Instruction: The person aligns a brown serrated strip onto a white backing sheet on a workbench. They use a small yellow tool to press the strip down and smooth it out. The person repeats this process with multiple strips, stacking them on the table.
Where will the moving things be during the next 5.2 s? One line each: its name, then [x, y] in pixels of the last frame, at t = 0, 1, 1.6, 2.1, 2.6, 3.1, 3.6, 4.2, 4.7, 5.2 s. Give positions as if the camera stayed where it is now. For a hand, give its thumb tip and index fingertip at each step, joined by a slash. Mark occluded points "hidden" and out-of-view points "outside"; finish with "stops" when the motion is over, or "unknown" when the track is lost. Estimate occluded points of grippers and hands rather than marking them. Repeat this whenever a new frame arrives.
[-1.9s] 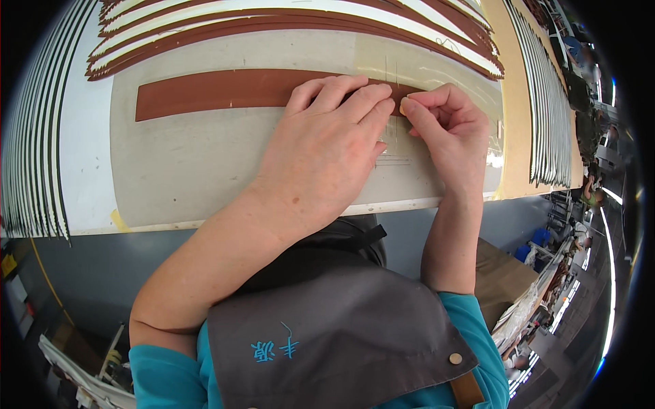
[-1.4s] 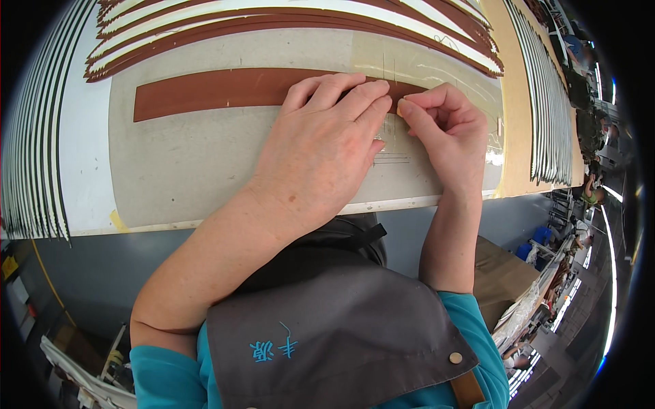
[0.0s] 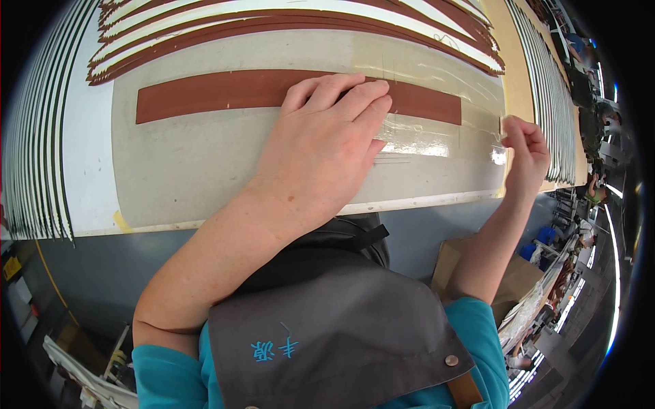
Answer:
plain brown rectangular strip: [283, 88] [307, 87] [291, 82] [347, 78] [341, 44] [353, 45] [375, 22] [321, 4] stops
small yellow tool: [505, 127] [528, 142] hidden hidden [532, 146] stops
brown serrated strip with white center: [287, 13] [287, 13] [287, 13] [287, 13] [314, 21] [319, 22] outside outside stops
pile of brown and white strips: [266, 7] [266, 7] [266, 7] [266, 7] outside outside outside stops
loose dark thread: [447, 41] [447, 41] [447, 41] [447, 41] [447, 41] [447, 41] [447, 41] [440, 23] [446, 31] [447, 28]
left hand: [373, 143]/[387, 104] [359, 142]/[381, 95] [373, 145]/[390, 100] [258, 115]/[269, 67] [293, 16]/outside [310, 27]/outside outside [343, 95]/[367, 50] [341, 64]/[348, 10] [350, 63]/[354, 10]
right hand: [508, 122]/[510, 120] [530, 141]/[532, 139] [455, 120]/[468, 99] [484, 108]/[492, 99] [467, 76]/[468, 76] [465, 75]/[468, 73] [472, 68]/[476, 67] [444, 32]/[448, 35] [453, 43]/[458, 48] [452, 32]/[459, 36]

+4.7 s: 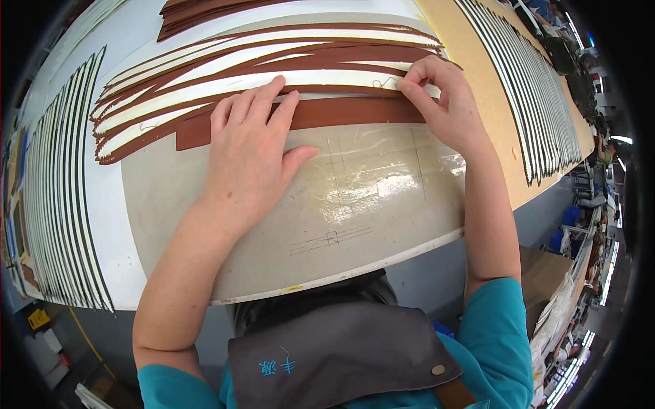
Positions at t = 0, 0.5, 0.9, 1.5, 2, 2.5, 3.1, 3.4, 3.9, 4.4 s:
brown serrated strip with white center: [287, 78] [287, 78] [267, 77] [270, 81] [258, 80] stops
loose dark thread: [384, 83] [383, 80] [380, 89] [386, 91] [389, 90] [387, 90] [393, 84] [434, 80] [486, 80] [530, 197]
left hand: [300, 148]/[291, 95] [308, 145]/[297, 92] [317, 140]/[308, 92] [349, 117]/[343, 92] [346, 119]/[345, 89] [350, 123]/[347, 92] unknown
right hand: [401, 85]/[408, 87] [398, 73]/[406, 74] [389, 76]/[397, 78] [396, 73]/[403, 80] [398, 96]/[401, 97] [398, 93]/[401, 94] [406, 83]/[407, 91] [439, 60]/[433, 64] [501, 80]/[493, 72] [537, 198]/[532, 196]

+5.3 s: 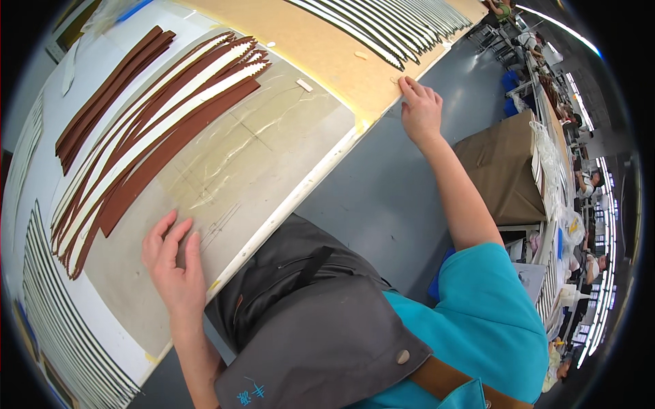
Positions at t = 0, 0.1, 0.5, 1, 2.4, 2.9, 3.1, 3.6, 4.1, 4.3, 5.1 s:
brown serrated strip with white center: [146, 138] [146, 138] [146, 138] [146, 138] [193, 193] [191, 189] [198, 178] [209, 162] [203, 176] [199, 180] [199, 190]
left hand: [192, 238]/[188, 225] [191, 238]/[187, 226] [191, 240]/[186, 227] [192, 240]/[188, 227] [146, 268]/[125, 234] [231, 213]/[218, 170] [229, 201]/[226, 161] [219, 182]/[231, 153] [225, 178]/[233, 155] [226, 178]/[235, 153] [233, 172]/[244, 139]
right hand: [406, 103]/[400, 79] [404, 109]/[405, 81] [415, 92]/[418, 87] [321, 52]/[321, 52] [293, 109]/[288, 89] [301, 133]/[295, 103] [300, 131]/[293, 99] [305, 128]/[300, 99] [307, 125]/[301, 98] stops

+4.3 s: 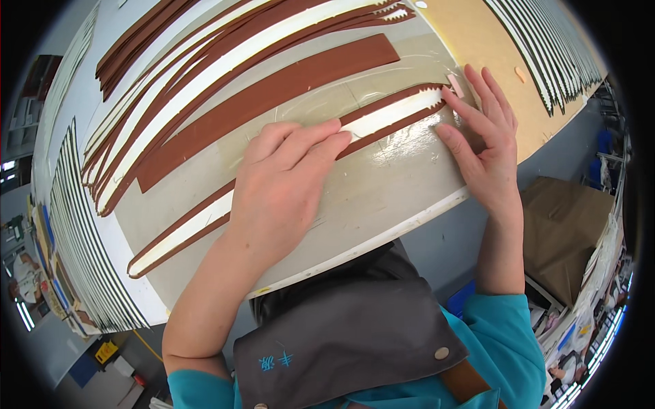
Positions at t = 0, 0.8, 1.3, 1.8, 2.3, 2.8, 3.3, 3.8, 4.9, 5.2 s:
brown serrated strip with white center: [281, 161] [277, 166] [265, 161] [255, 152] [247, 156] [264, 156] [229, 179] stops
left hand: [318, 165]/[341, 139] [330, 159]/[359, 123] [339, 147]/[367, 116] [347, 129]/[378, 105] [363, 115]/[362, 69] [294, 143]/[305, 112] [323, 156]/[314, 119] [319, 156]/[303, 122] [326, 157]/[309, 108] [313, 148]/[308, 115]
right hand: [439, 129]/[443, 95] [441, 125]/[444, 91] [449, 90]/[452, 63] [394, 93]/[401, 77] [389, 115]/[379, 96] [385, 129]/[366, 103] [382, 136]/[363, 106] [376, 138]/[366, 105] [375, 132]/[373, 113] [372, 133]/[371, 112]

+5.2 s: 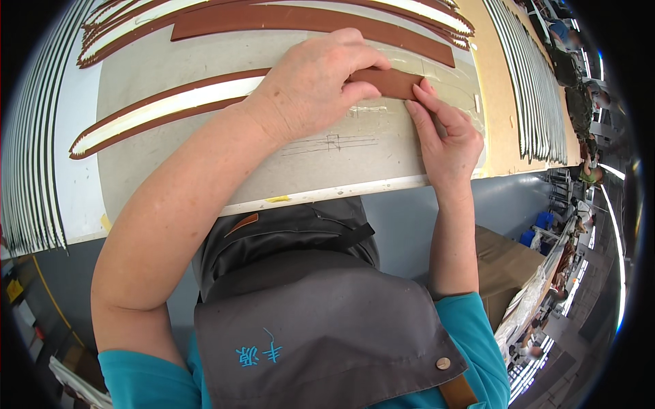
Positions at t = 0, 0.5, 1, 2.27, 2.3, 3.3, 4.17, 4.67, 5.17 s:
left hand: [372, 89]/[385, 63] [360, 77]/[386, 76] [360, 80]/[382, 78] [358, 82]/[377, 73] [359, 82]/[377, 73] [357, 84]/[383, 79] [357, 75]/[374, 74] stops
right hand: [410, 105]/[416, 91] [411, 105]/[416, 91] [413, 105]/[416, 92] [390, 124]/[390, 97] [390, 124]/[390, 95] [401, 106]/[405, 77] unknown

